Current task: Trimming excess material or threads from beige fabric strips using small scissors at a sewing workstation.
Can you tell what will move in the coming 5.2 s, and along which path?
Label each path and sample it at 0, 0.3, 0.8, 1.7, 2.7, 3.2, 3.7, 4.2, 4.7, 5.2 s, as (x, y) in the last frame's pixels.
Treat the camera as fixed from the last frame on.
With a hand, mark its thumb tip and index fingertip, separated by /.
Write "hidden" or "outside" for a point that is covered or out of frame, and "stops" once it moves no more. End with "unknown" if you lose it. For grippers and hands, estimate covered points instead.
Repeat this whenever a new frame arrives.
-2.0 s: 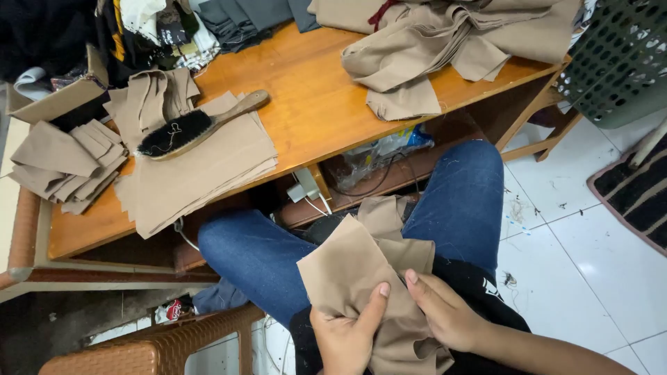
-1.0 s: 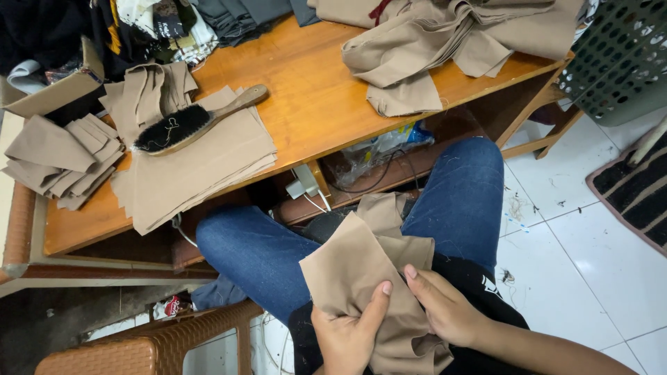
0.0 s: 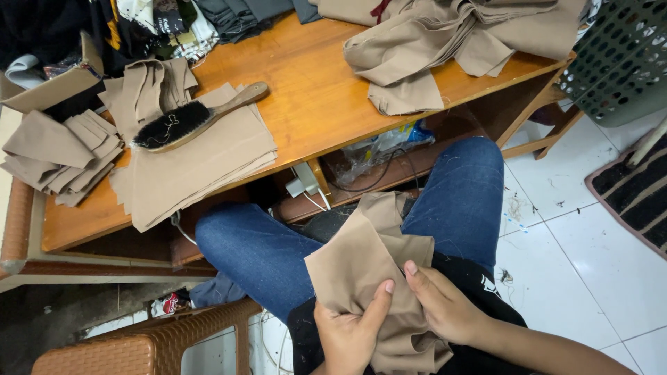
left hand: (387, 283)/(375, 266) (388, 284)/(376, 267) (379, 279)/(369, 261) (393, 284)/(373, 259) (393, 283)/(373, 258) (399, 288)/(375, 258) stops
right hand: (407, 265)/(415, 304) (406, 265)/(409, 309) (410, 263)/(404, 294) (412, 257)/(413, 298) (417, 256)/(405, 281) (417, 250)/(385, 277) (419, 249)/(384, 277) (419, 247)/(382, 278) (420, 247)/(379, 268) (422, 245)/(383, 267)

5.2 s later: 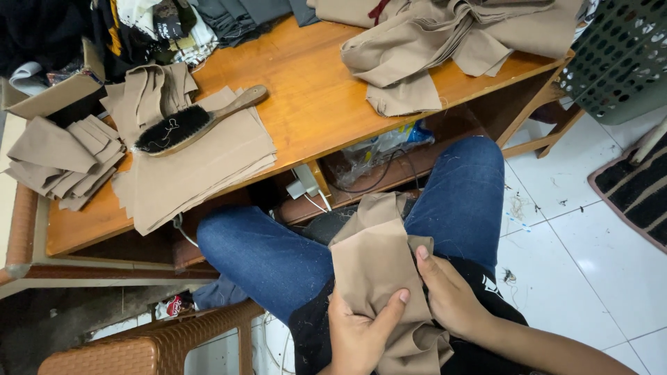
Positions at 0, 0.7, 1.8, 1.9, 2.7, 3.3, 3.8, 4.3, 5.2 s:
beige fabric piece: (382, 283) (387, 283) (388, 285) (388, 285) (387, 284) (383, 282) (387, 275) (397, 273) (405, 276)
small black thread snips: hidden hidden hidden hidden (426, 266) (457, 281) (435, 287) (441, 270) (441, 253)
left hand: (402, 291)/(381, 262) (408, 294)/(384, 262) (410, 298)/(384, 262) (411, 299)/(384, 264) (409, 295)/(383, 262) (406, 294)/(373, 258) (415, 297)/(380, 254) (426, 306)/(389, 258) (435, 310)/(395, 245)
right hand: (420, 246)/(382, 269) (426, 241)/(382, 252) (428, 238)/(386, 252) (428, 238)/(389, 251) (429, 240)/(401, 259) (450, 245)/(442, 270) (428, 250)/(419, 279) (441, 237)/(427, 274) (449, 233)/(435, 271)

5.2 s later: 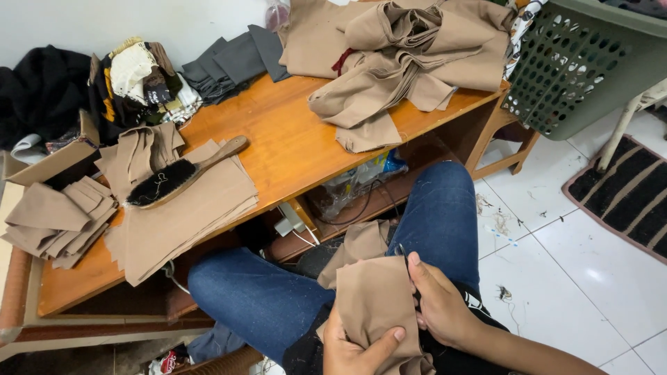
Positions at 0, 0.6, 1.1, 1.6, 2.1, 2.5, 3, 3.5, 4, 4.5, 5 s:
beige fabric piece: (375, 298) (374, 298) (375, 298) (373, 298) (364, 307) (364, 307) (362, 299) (338, 256) (342, 257) (340, 283) (340, 287)
small black thread snips: (410, 273) (415, 282) (413, 280) (421, 272) (418, 280) (422, 284) (407, 274) (392, 235) (415, 245) (403, 287) (416, 254)
left hand: (403, 326)/(365, 269) (404, 325)/(357, 268) (403, 325)/(360, 269) (400, 323)/(361, 272) (338, 292)/(349, 287) (332, 283)/(334, 280) (345, 276)/(351, 268) (391, 316)/(388, 295) (366, 307)/(341, 302) (347, 312)/(336, 261) (325, 297)/(322, 264)
right hand: (413, 254)/(407, 291) (412, 252)/(409, 289) (413, 251)/(411, 291) (426, 239)/(412, 276) (393, 282)/(408, 299) (397, 292)/(407, 295) (383, 288)/(381, 289) (376, 243)/(381, 251) (407, 225)/(382, 223) (384, 283)/(353, 271) (381, 256)/(398, 263)

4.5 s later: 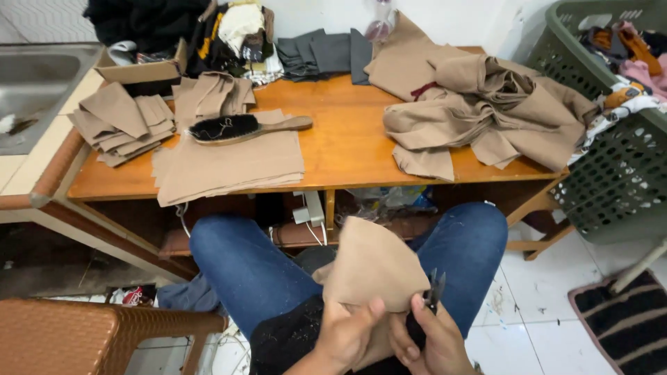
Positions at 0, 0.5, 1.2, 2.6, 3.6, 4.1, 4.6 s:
beige fabric piece: (372, 276) (367, 281) (373, 280) (344, 284) (347, 288) (347, 283) (346, 281)
small black thread snips: (427, 304) (452, 279) (469, 267) (404, 332) (406, 322) (403, 318) (402, 313)
left hand: (379, 300)/(375, 255) (352, 283)/(355, 254) (378, 289)/(366, 263) (367, 290)/(364, 278) (386, 304)/(385, 288) (389, 298)/(396, 302) (387, 297)/(390, 298)
right hand: (413, 292)/(382, 272) (416, 268)/(431, 280) (429, 263)/(450, 270) (407, 301)/(391, 331) (409, 294)/(401, 330) stops

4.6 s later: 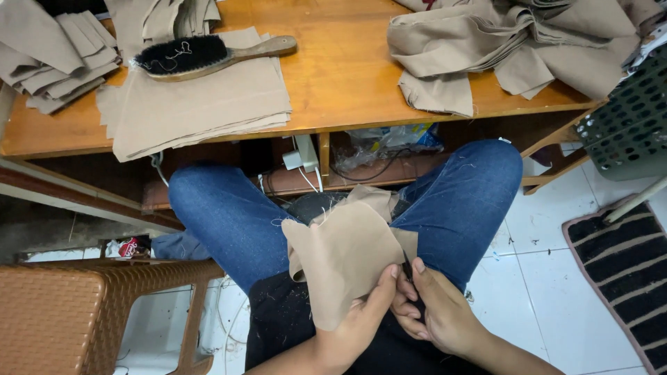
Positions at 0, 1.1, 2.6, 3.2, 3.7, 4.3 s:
left hand: (397, 272)/(401, 272) (386, 266)/(380, 249) (393, 267)/(401, 273) (392, 267)/(395, 268) (377, 265)/(376, 243) (384, 264)/(379, 244)

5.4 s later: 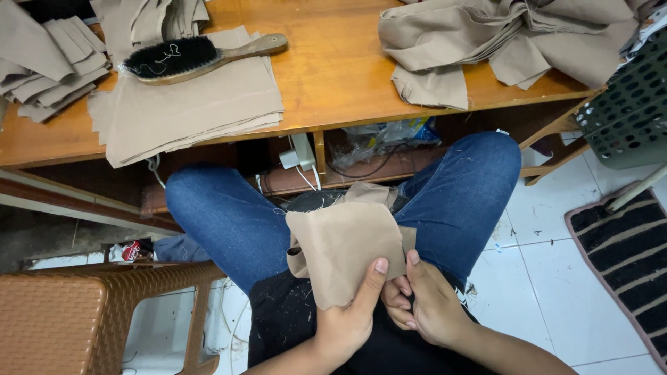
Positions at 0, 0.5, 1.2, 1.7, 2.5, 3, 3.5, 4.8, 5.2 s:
left hand: (381, 263)/(376, 245) (385, 262)/(388, 261) (381, 261)/(384, 256) (380, 261)/(381, 250) (388, 266)/(395, 269) (388, 267)/(391, 257) (384, 266)/(379, 246) (391, 266)/(389, 259) (392, 267)/(388, 252)

